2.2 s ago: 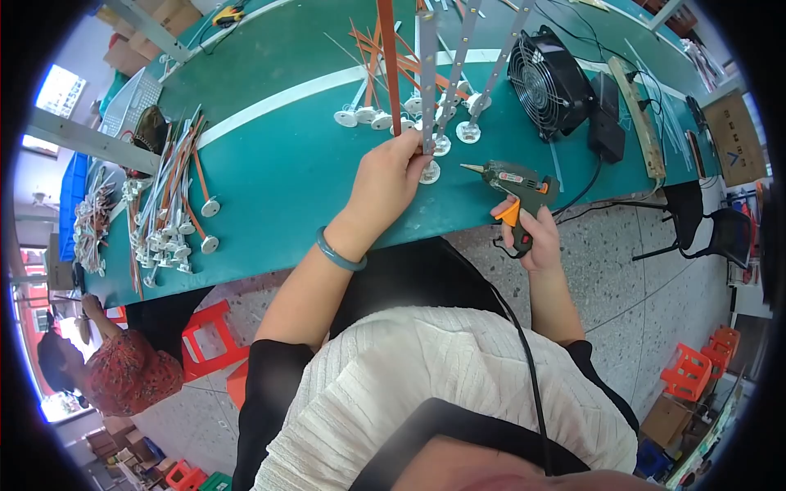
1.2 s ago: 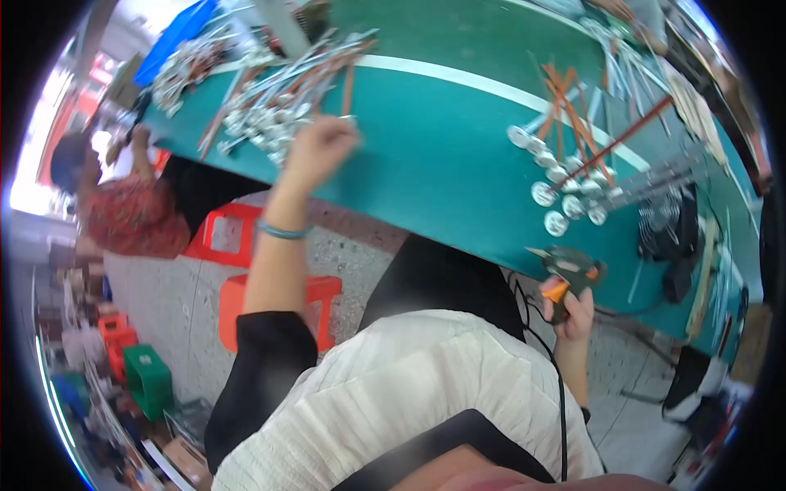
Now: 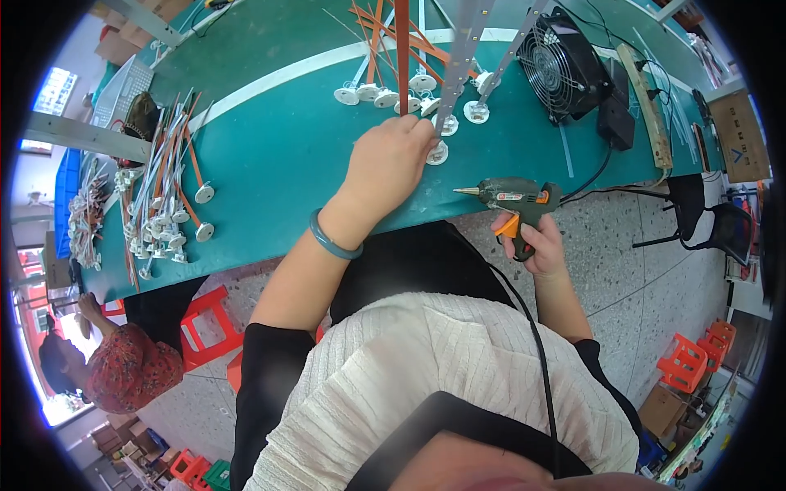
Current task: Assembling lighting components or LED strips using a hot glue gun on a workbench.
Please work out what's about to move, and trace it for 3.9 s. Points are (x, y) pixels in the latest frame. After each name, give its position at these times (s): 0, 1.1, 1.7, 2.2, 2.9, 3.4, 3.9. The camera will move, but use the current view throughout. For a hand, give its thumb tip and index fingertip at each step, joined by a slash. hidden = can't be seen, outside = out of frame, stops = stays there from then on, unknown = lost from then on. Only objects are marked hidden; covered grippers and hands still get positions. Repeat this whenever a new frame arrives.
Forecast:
dark green hot glue gun: (518, 200) (530, 166) (537, 162) stops
LED strip with round white base: (456, 76) (313, 163) (319, 170) (579, 54) (557, 48) (553, 57) (553, 57)
left hand: (433, 143)/(426, 138) (390, 186)/(391, 185) (397, 203)/(412, 182) (274, 198)/(280, 212) (276, 200)/(281, 214) unknown
right hand: (525, 226)/(505, 198) (544, 164)/(548, 179) (357, 179)/(355, 161) (546, 61)/(539, 56) (559, 67)/(573, 44) (580, 95)/(607, 66) (596, 111)/(615, 94)

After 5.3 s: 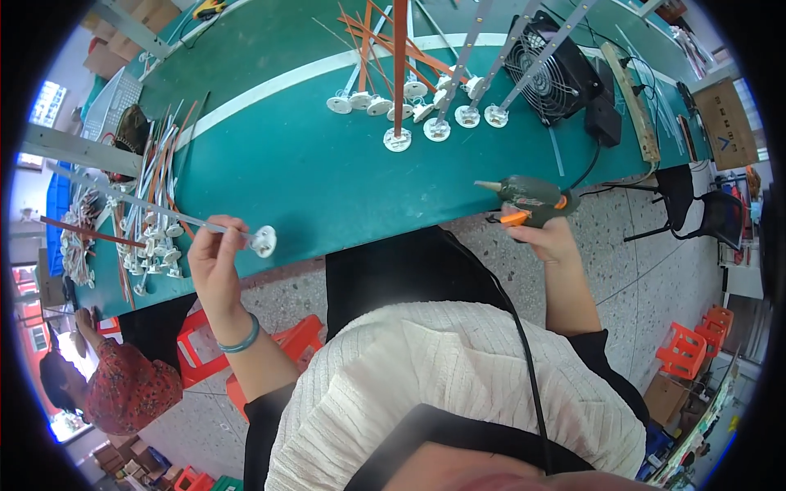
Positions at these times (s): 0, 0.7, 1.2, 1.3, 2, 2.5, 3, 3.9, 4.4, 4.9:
dark green hot glue gun: (533, 199) (553, 214) (522, 219) (476, 231) (319, 269) (288, 267) (236, 320) (186, 381) (240, 311) (420, 213)
LED strip with round white base: (160, 210) (193, 172) (220, 128) stops
left hand: (229, 229)/(234, 224) (252, 187)/(253, 185) (300, 197)/(276, 184) (384, 264)/(364, 227) (373, 299)/(366, 280) (344, 292)/(338, 276) (293, 329)/(284, 309) (221, 388)/(221, 365) (294, 343)/(290, 331) (397, 285)/(373, 281)
right hand: (511, 232)/(509, 196) (546, 235)/(531, 220) (518, 243)/(488, 234) (477, 264)/(443, 230) (489, 132)/(487, 119) (410, 212)/(419, 171) (365, 249)/(367, 183) (303, 292)/(275, 267) (306, 326)/(280, 299) (432, 237)/(393, 225)

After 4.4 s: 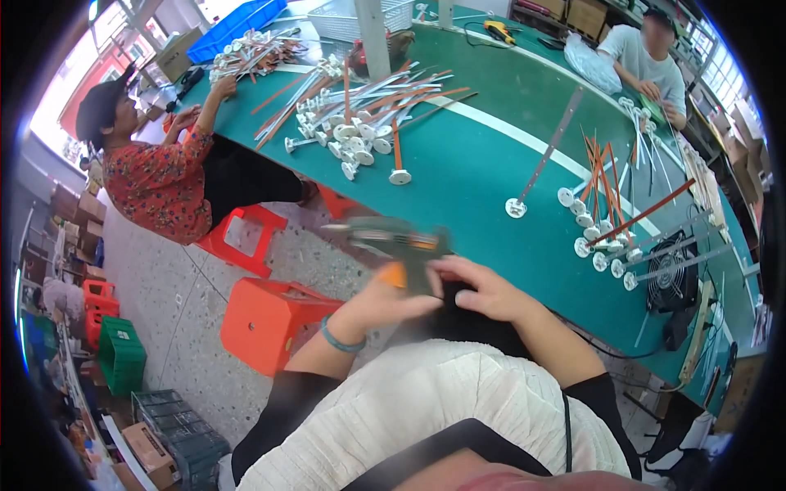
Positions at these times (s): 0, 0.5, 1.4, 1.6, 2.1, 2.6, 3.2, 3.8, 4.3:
dark green hot glue gun: (399, 245) (571, 295) (555, 263) (555, 262) (558, 262) (560, 259) (565, 268) stops
LED strip with round white base: (549, 147) (549, 147) (558, 167) (558, 170) (557, 171) (558, 169) (573, 174) (568, 170) (563, 167)
left hand: (435, 304)/(434, 294) (523, 328)/(509, 314) (531, 219)/(529, 214) (532, 220)/(529, 216) (530, 219)/(527, 215) (532, 217)/(530, 214) (537, 225)/(545, 223) unknown
right hand: (448, 301)/(432, 268) (573, 313)/(546, 290) (548, 276)/(545, 270) (547, 272)/(545, 267) (549, 272)/(548, 264) (551, 270)/(548, 264) (556, 278)/(550, 272) stops

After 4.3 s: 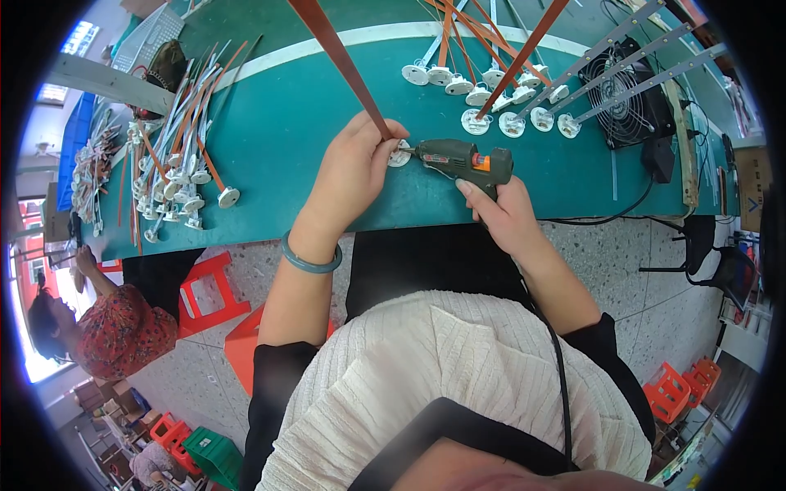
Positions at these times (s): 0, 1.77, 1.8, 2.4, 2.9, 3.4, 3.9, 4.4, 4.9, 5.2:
dark green hot glue gun: (467, 163) (542, 172) (543, 172) (540, 171) (544, 175) (528, 182) (527, 190) stops
LED strip with round white base: (345, 68) (436, 43) (436, 41) (434, 43) (434, 43) (453, 44) (514, 69) (667, 181) (658, 124) (653, 114)
left hand: (390, 141)/(399, 134) (433, 102)/(429, 96) (434, 101)/(430, 95) (442, 144)/(431, 111) (277, 166)/(271, 166) (442, 118)/(434, 98) (433, 141)/(423, 136) (419, 163)/(411, 160) (155, 247)/(173, 263) (168, 275)/(180, 289)
right hand: (460, 185)/(458, 178) (549, 184)/(527, 182) (547, 185)/(525, 182) (545, 186)/(521, 181) (549, 189)/(525, 181) (531, 189)/(521, 193) (488, 183)/(505, 130) (543, 164)/(538, 161) (593, 129)/(590, 127) (590, 127)/(585, 122)

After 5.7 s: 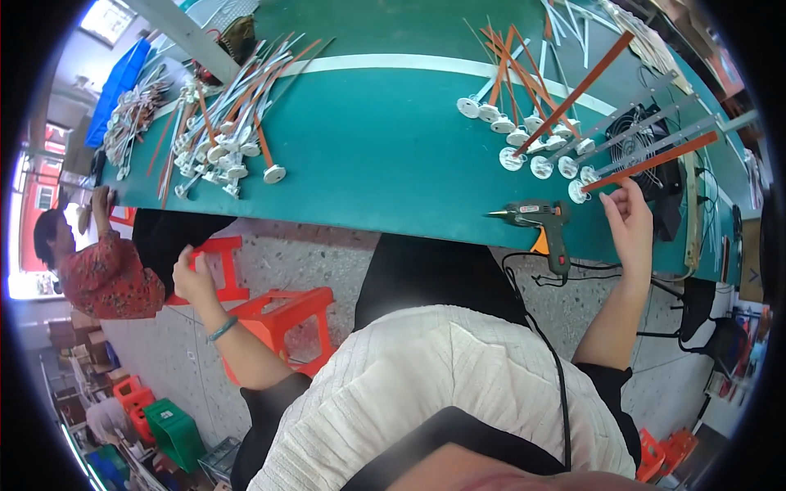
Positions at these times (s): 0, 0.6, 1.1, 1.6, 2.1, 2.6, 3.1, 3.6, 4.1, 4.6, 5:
LED strip with round white base: (646, 163) (505, 139) (502, 158) (588, 171) (532, 76) (464, 60) (481, 51) (484, 61) stops
left hand: (196, 256)/(185, 255) (242, 202)/(233, 187) (414, 155)/(417, 132) (460, 136)/(466, 134) (442, 135)/(444, 104) (456, 118)/(450, 115) (462, 126)/(454, 120) (414, 130)/(402, 92) (327, 175)/(317, 150) (305, 171)/(304, 154) (255, 138)/(254, 140)
right hand: (604, 194)/(609, 176) (561, 185)/(569, 168) (592, 198)/(595, 191) (561, 204)/(571, 184) (463, 132)/(463, 122) (571, 187)/(577, 168) (572, 205)/(575, 202) (629, 347)/(635, 352) (605, 192)/(610, 186) (652, 340)/(654, 338) (617, 273)/(624, 260)

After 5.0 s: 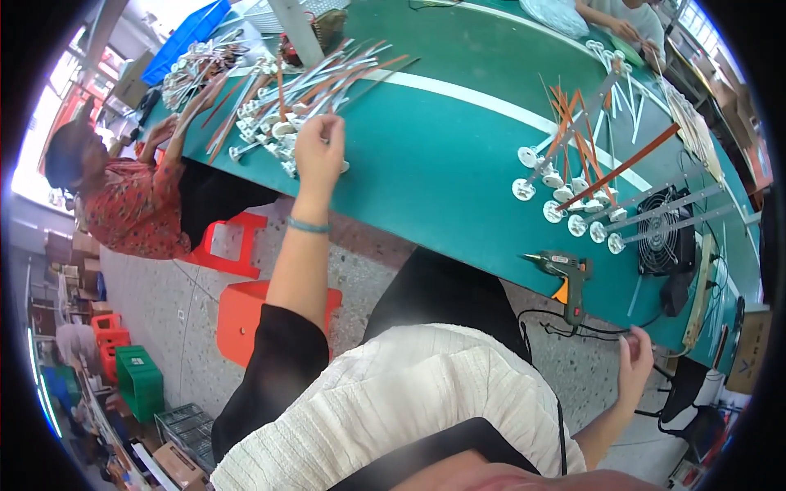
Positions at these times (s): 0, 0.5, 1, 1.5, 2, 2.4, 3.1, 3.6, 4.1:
dark green hot glue gun: (565, 273) (565, 270) (580, 270) (577, 266) (545, 257) (536, 243) (536, 244) (541, 241) (546, 247)
LED strip with round white base: (280, 93) (280, 93) (287, 71) (272, 96) (522, 145) (517, 144) (519, 145) (519, 144) (494, 130)
left hand: (340, 123)/(338, 124) (289, 101)/(275, 97) (292, 99)/(280, 103) (318, 119)/(322, 117) (500, 200)/(500, 194) (501, 202)/(499, 197) (502, 202)/(500, 196) (501, 201)/(499, 198) (493, 204)/(504, 201)
right hand: (621, 343)/(630, 333) (563, 303)/(586, 285) (577, 298)/(586, 283) (583, 302)/(568, 279) (534, 276)/(538, 259) (525, 261)/(528, 250) (523, 263)/(530, 251) (526, 260)/(531, 248) (533, 265)/(533, 249)

